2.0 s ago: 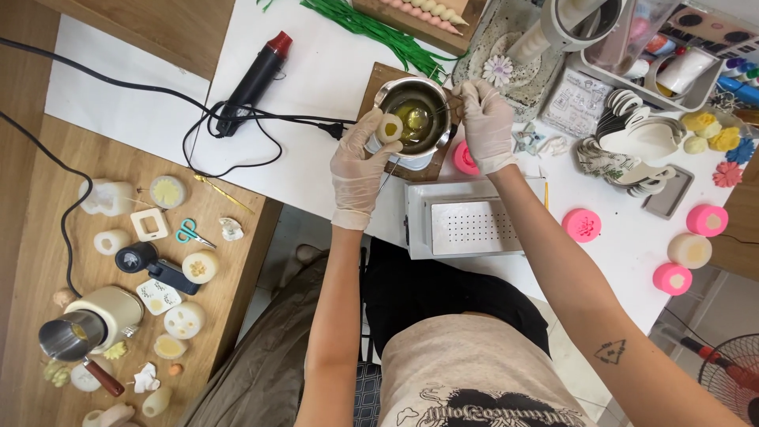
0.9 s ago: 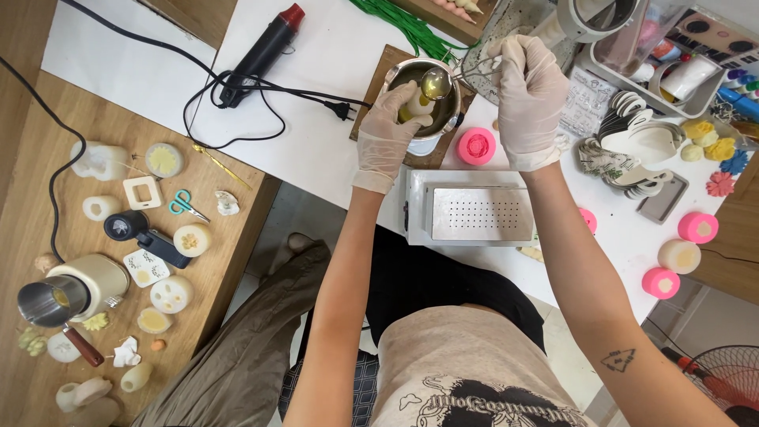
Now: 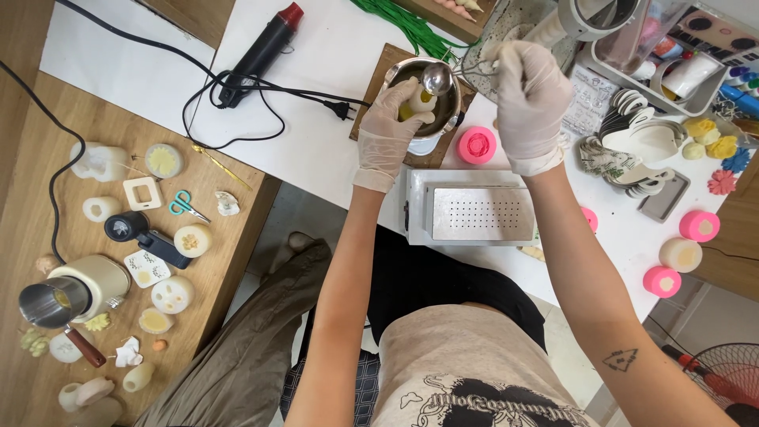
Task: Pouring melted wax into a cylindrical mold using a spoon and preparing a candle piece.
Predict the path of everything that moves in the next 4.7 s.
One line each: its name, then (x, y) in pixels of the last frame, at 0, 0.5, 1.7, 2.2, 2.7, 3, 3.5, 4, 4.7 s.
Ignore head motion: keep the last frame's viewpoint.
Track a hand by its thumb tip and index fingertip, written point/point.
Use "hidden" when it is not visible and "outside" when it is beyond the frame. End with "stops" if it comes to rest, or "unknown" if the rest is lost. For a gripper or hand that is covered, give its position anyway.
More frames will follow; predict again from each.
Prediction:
metal spoon with wire handle: (458, 74) (452, 88) (462, 79) (455, 76) (453, 79) (470, 68) (447, 98) (462, 91) (459, 76)
right hand: (507, 50)/(499, 59) (469, 79)/(468, 75) (515, 49)/(497, 59) (499, 57)/(491, 60) (480, 76)/(482, 75) (528, 49)/(513, 54) (473, 77)/(465, 83) (503, 67)/(491, 72) (510, 47)/(495, 54)

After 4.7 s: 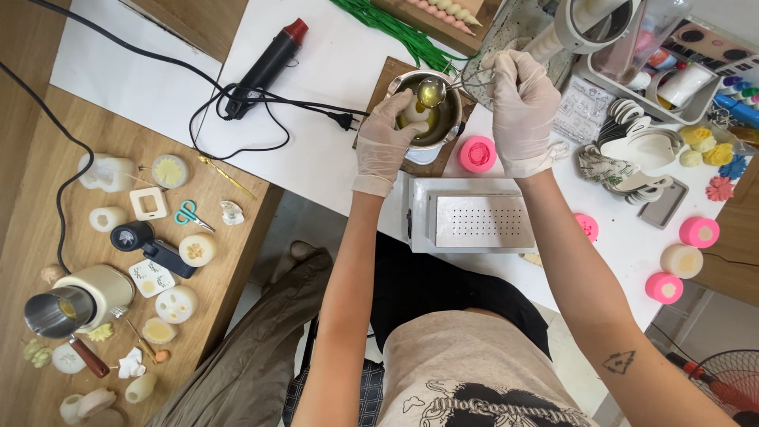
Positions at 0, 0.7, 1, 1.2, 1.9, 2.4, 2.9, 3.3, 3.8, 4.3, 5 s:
metal spoon with wire handle: (452, 87) (450, 89) (461, 81) (462, 88) (450, 102) (461, 86) (455, 80) (453, 80) (470, 75) (452, 101) (453, 97)
right hand: (500, 59)/(486, 65) (473, 82)/(474, 79) (519, 59)/(503, 63) (497, 71)/(485, 77) (486, 81)/(475, 87) (514, 57)/(498, 66) (501, 55)/(489, 58) (487, 68)/(488, 67) (526, 56)/(510, 59) (471, 85)/(470, 83) (491, 75)/(480, 77)

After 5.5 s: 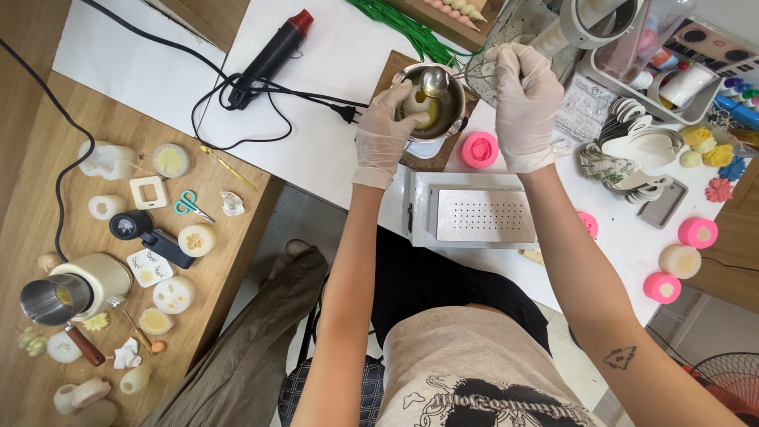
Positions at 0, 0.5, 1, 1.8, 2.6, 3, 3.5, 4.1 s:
metal spoon with wire handle: (455, 77) (448, 78) (470, 76) (445, 107) (455, 77) (454, 73) (463, 72) (444, 104)
right hand: (504, 54)/(490, 57) (474, 75)/(473, 73) (518, 57)/(503, 64) (471, 90)/(464, 93) (501, 55)/(489, 57) (481, 66)/(477, 61) (517, 53)/(501, 59) (463, 82)/(453, 90)

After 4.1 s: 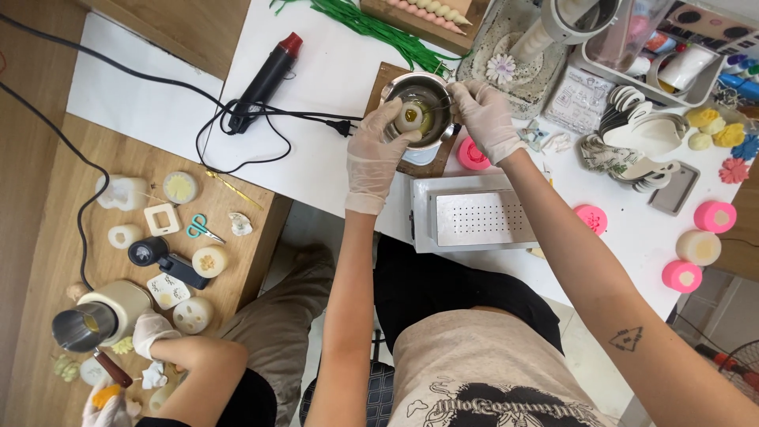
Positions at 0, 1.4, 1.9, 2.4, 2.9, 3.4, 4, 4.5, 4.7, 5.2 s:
small translucent cylindrical mold: (409, 117) (418, 131) (440, 148) (478, 196) (477, 215) stops
yellow-handled palette knife: (550, 181) (549, 199) (563, 191) (581, 178) (534, 212) (523, 220) (525, 227) (511, 234) stops
left hand: (419, 135)/(400, 105) (424, 150)/(407, 113) (443, 169)/(430, 131) (477, 216)/(471, 177) (475, 234)/(476, 201) (479, 234)/(481, 201) (480, 232)/(478, 194) (481, 230)/(478, 199) stops
right hand: (454, 86)/(446, 94) (547, 216)/(556, 206) (550, 205)/(564, 193) (579, 193)/(577, 179) (539, 226)/(535, 213) (529, 237)/(527, 219) (530, 244)/(534, 230) (517, 257)/(514, 236) (516, 258)/(514, 237) (510, 256)/(510, 233)

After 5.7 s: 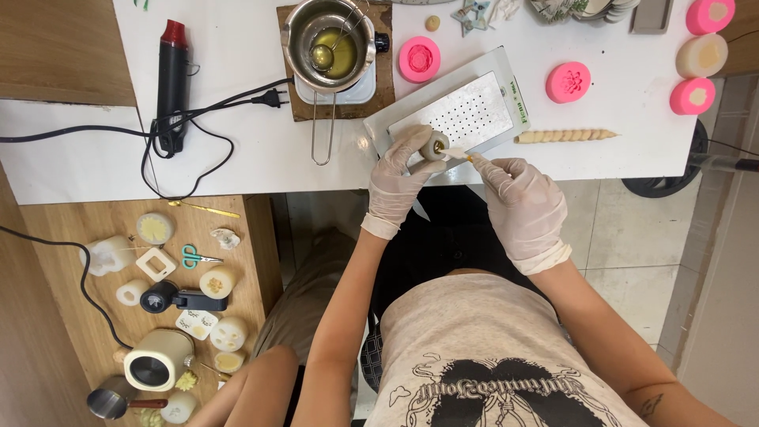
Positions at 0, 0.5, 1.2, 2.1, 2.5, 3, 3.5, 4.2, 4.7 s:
yellow-handled palette knife: (470, 158) (470, 161) (381, 57) (401, 64) (463, 125) (460, 123) (457, 127) stops
right hand: (490, 180)/(478, 158) (486, 177)/(481, 155) (390, 54)/(383, 45) (418, 63)/(407, 51) (490, 126)/(483, 113) (471, 115)/(471, 111) (470, 116)/(473, 116) (478, 119)/(475, 119) (478, 120)/(477, 121)

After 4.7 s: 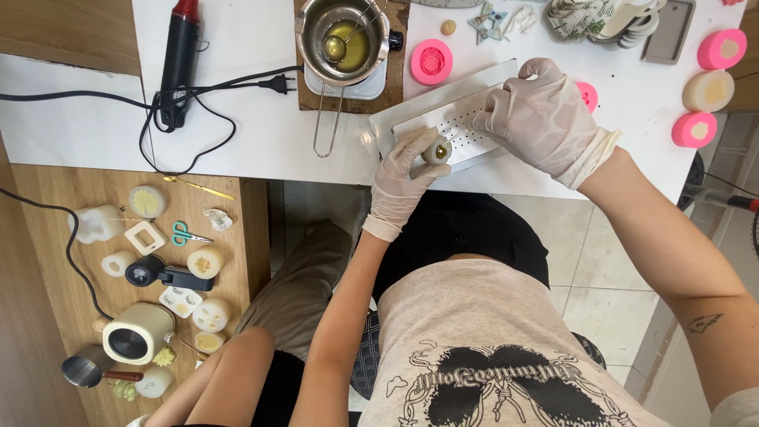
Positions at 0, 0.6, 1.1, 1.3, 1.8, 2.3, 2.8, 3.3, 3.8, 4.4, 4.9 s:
yellow-handled palette knife: (471, 130) (473, 138) (473, 139) (474, 141) (477, 142) (485, 145) (494, 146) (482, 150) (473, 151) stops
right hand: (490, 121)/(488, 122) (494, 137)/(500, 132) (493, 147)/(494, 133) (483, 150)/(487, 136) (486, 149)/(497, 138) (497, 151)/(509, 143) (501, 155)/(500, 137) (488, 164)/(486, 146) (482, 161)/(475, 147) (476, 163)/(470, 152) (476, 161)/(472, 150)

